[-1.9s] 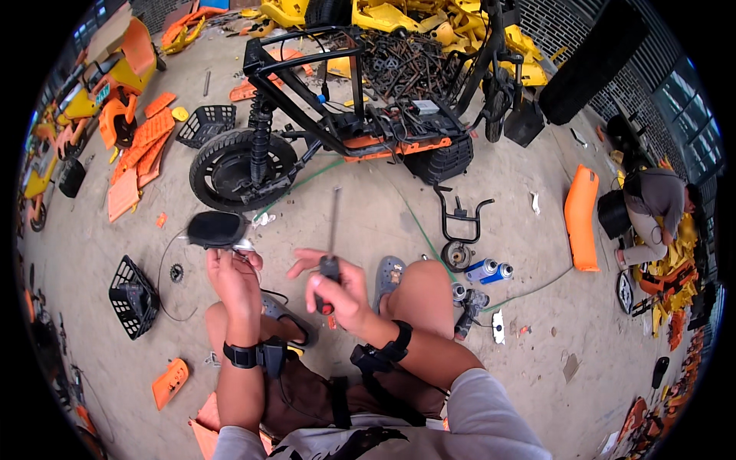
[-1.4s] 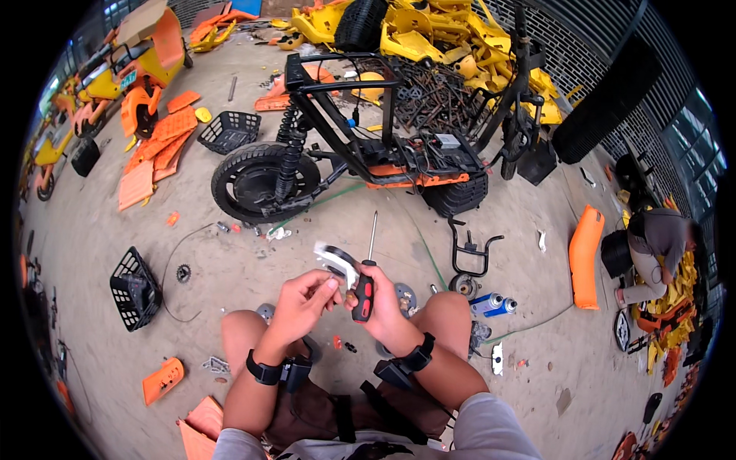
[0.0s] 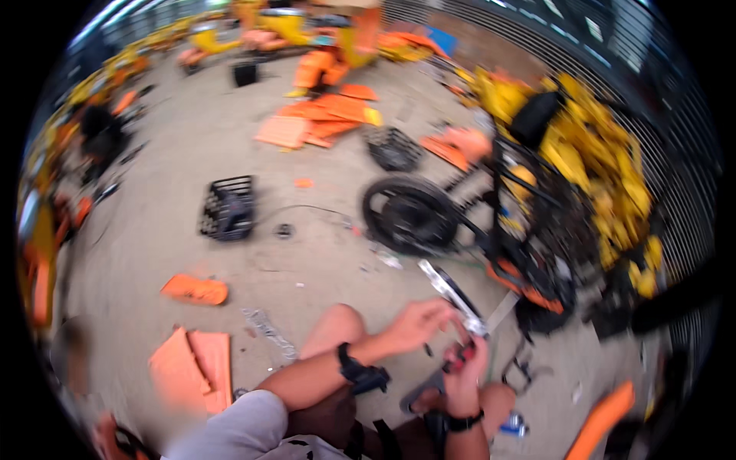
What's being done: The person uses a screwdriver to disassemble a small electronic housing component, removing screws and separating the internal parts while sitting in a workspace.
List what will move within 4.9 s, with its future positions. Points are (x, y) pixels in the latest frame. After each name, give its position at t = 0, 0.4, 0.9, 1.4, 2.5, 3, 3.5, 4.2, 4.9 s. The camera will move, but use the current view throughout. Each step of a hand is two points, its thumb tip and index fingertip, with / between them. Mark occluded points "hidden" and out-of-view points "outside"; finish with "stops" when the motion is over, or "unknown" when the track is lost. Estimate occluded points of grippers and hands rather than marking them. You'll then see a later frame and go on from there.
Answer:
screwdriver with red and black handle: (474, 337) (444, 311) (469, 329) (463, 321) (472, 338) (427, 354) (447, 350) (462, 343) (451, 363)
black and white lamp housing with wires: (453, 297) (424, 290) (446, 306) (427, 307) (438, 301) (426, 315) (423, 316) (441, 322) (402, 377)
left hand: (447, 308)/(448, 316) (415, 307)/(416, 315) (430, 325)/(421, 317) (413, 285)/(417, 312) (431, 309)/(433, 306) (431, 326)/(426, 315) (425, 303)/(422, 315) (424, 336)/(423, 332) (413, 370)/(416, 358)
right hand: (477, 332)/(465, 321) (444, 325)/(431, 308) (463, 336)/(445, 322) (459, 323)/(446, 309) (461, 330)/(457, 331) (406, 356)/(413, 330) (436, 339)/(429, 339) (449, 342)/(452, 342) (434, 375)/(435, 373)

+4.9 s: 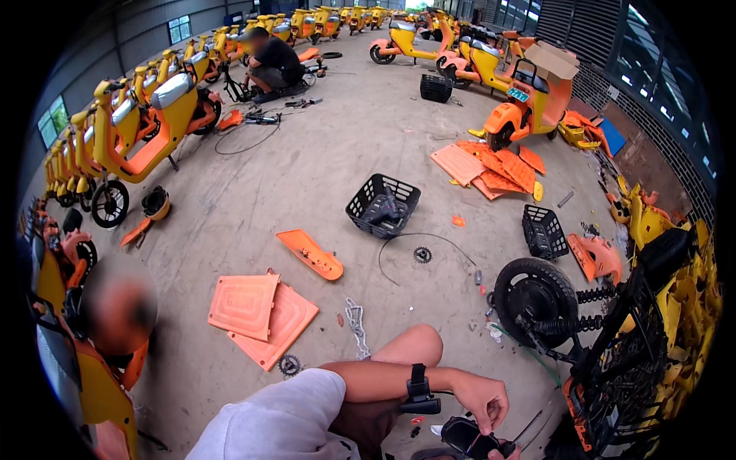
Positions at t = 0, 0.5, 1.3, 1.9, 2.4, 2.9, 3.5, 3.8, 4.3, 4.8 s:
screwdriver with red and black handle: (511, 445) (511, 435) (522, 438) (521, 434) (527, 447) (523, 439) (525, 442) (517, 432) (512, 440) (510, 433)
black and white lamp housing with wires: (467, 437) (518, 401) (524, 401) (528, 396) (537, 410) (530, 405) (526, 405) (507, 408) (501, 424) (505, 416)
left hand: (483, 436)/(489, 427) (503, 405)/(514, 403) (505, 400)/(514, 392) (517, 383)/(515, 387) (519, 399)/(522, 399) (509, 409)/(514, 407) (516, 415)/(507, 412) (499, 416)/(492, 409) (494, 422)/(494, 414) (508, 407)/(513, 402)
right hand: (492, 449)/(492, 447) (519, 428)/(508, 423) (525, 426)/(513, 422) (521, 421)/(511, 419) (530, 434)/(518, 440) (526, 428)/(517, 424) (522, 429)/(526, 428) (507, 426)/(508, 426) (501, 436)/(509, 432) (503, 429)/(512, 426)

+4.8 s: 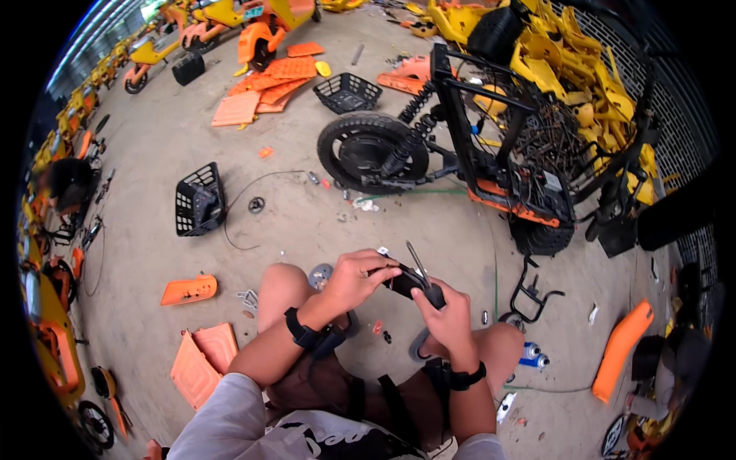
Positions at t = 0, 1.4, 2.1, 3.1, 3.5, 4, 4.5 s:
screwdriver with red and black handle: (430, 287) (400, 312) (399, 288) (393, 294) (391, 296) (382, 297) (398, 294)
black and white lamp housing with wires: (405, 279) (386, 256) (357, 236) (373, 231) (370, 234) (355, 235) (381, 240)
left hand: (396, 270)/(397, 262) (381, 252)/(393, 225) (342, 218)/(373, 215) (374, 239)/(381, 232) (373, 247)/(382, 225) (358, 251)/(365, 215) (390, 237)/(399, 223)
right hand: (417, 291)/(426, 280) (401, 299)/(404, 282) (396, 292)/(399, 280) (394, 298)/(384, 291) (386, 304)/(381, 294) (383, 297)/(369, 292) (393, 294)/(387, 286)

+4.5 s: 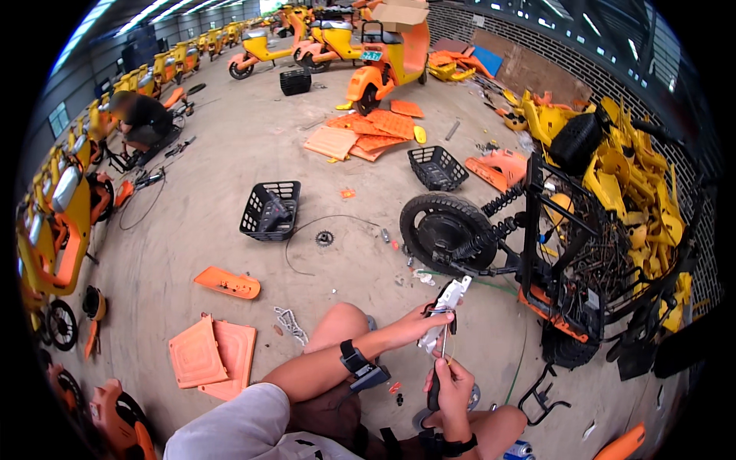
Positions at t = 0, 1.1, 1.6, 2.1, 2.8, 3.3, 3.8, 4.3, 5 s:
screwdriver with red and black handle: (440, 362) (452, 353) (442, 350) (461, 365) (457, 363) (449, 355) (476, 361) (457, 360) (468, 356)
black and white lamp housing with wires: (444, 314) (454, 316) (442, 315) (462, 335) (459, 330) (450, 317) (483, 324) (463, 328) (465, 339)
left hand: (454, 314)/(462, 304) (456, 309)/(462, 319) (438, 312)/(432, 323) (454, 339)/(446, 342) (448, 333)/(443, 338) (442, 324)/(431, 328) (460, 339)/(454, 340) (453, 326)/(450, 335) (453, 370)/(448, 370)
right hand: (437, 361)/(432, 353) (457, 351)/(448, 349) (449, 345)/(442, 344) (464, 362)/(464, 356) (453, 363)/(459, 350) (451, 350)/(458, 340) (484, 353)/(492, 342) (456, 358)/(461, 348) (468, 353)/(474, 345)

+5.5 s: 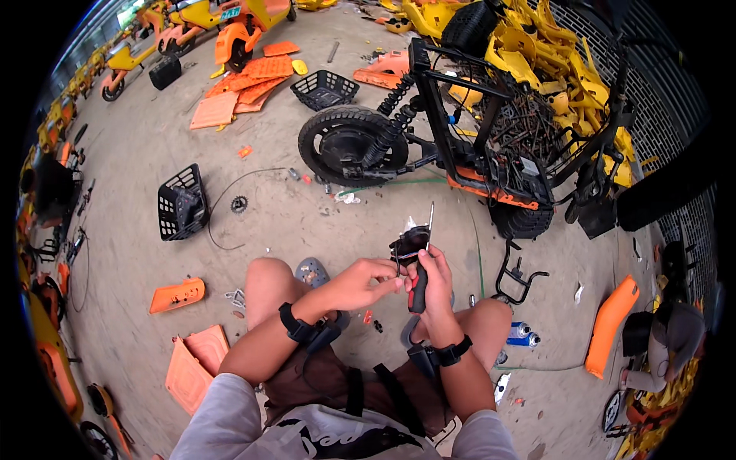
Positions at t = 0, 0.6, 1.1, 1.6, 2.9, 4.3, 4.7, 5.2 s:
screwdriver with red and black handle: (424, 256) (434, 257) (419, 267) (393, 286) (419, 269) (418, 261) (425, 264) (438, 268)
black and white lamp housing with wires: (411, 244) (424, 244) (407, 250) (388, 245) (385, 232) (379, 230) (384, 228) (395, 234)
left hand: (401, 282)/(397, 290) (392, 284)/(390, 285) (392, 271)/(393, 270) (382, 253)/(378, 256) (363, 223)/(373, 228) (366, 245)/(363, 255) (376, 243)/(378, 235) (370, 238)/(359, 208)
right hand: (424, 250)/(420, 246) (443, 245)/(435, 252) (409, 256)/(421, 254) (392, 268)/(385, 266) (417, 256)/(410, 258) (401, 260)/(409, 255) (408, 260)/(418, 253) (417, 263)/(427, 259)

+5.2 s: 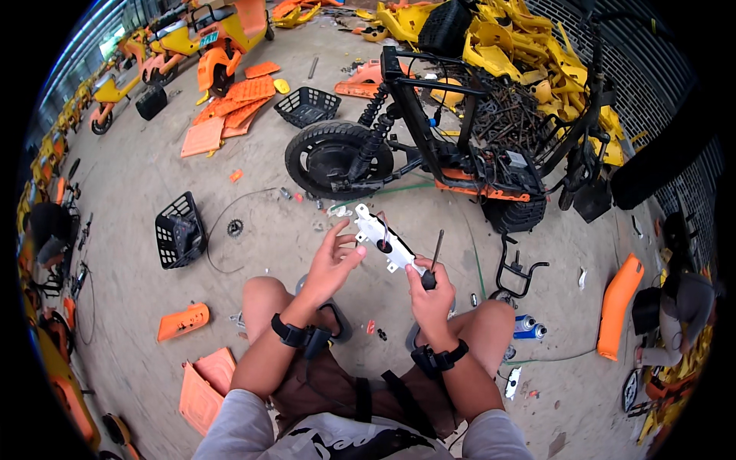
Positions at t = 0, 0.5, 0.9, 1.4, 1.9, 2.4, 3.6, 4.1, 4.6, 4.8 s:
screwdriver with red and black handle: (430, 271) (424, 271) (420, 285) (426, 280) (409, 276) (396, 298) (400, 291) stops
black and white lamp housing with wires: (384, 243) (374, 247) (359, 301) (378, 292) (356, 281) (352, 268) (348, 267) (355, 276) (351, 260) (347, 286)
left hand: (360, 249)/(347, 221) (334, 239)/(340, 228) (336, 242)/(359, 240) (374, 277)/(376, 265) (347, 258)/(347, 237) (354, 254)/(350, 230) (331, 258)/(332, 247) (348, 269)/(349, 261) stops
right hand: (409, 269)/(418, 264) (404, 267)/(403, 264) (398, 294)/(401, 287) (402, 284)/(408, 275) (387, 277)/(392, 272) (375, 296)/(378, 297) (379, 289)/(376, 284) (376, 285)/(375, 271) (381, 285)/(380, 280) (382, 284)/(384, 274)

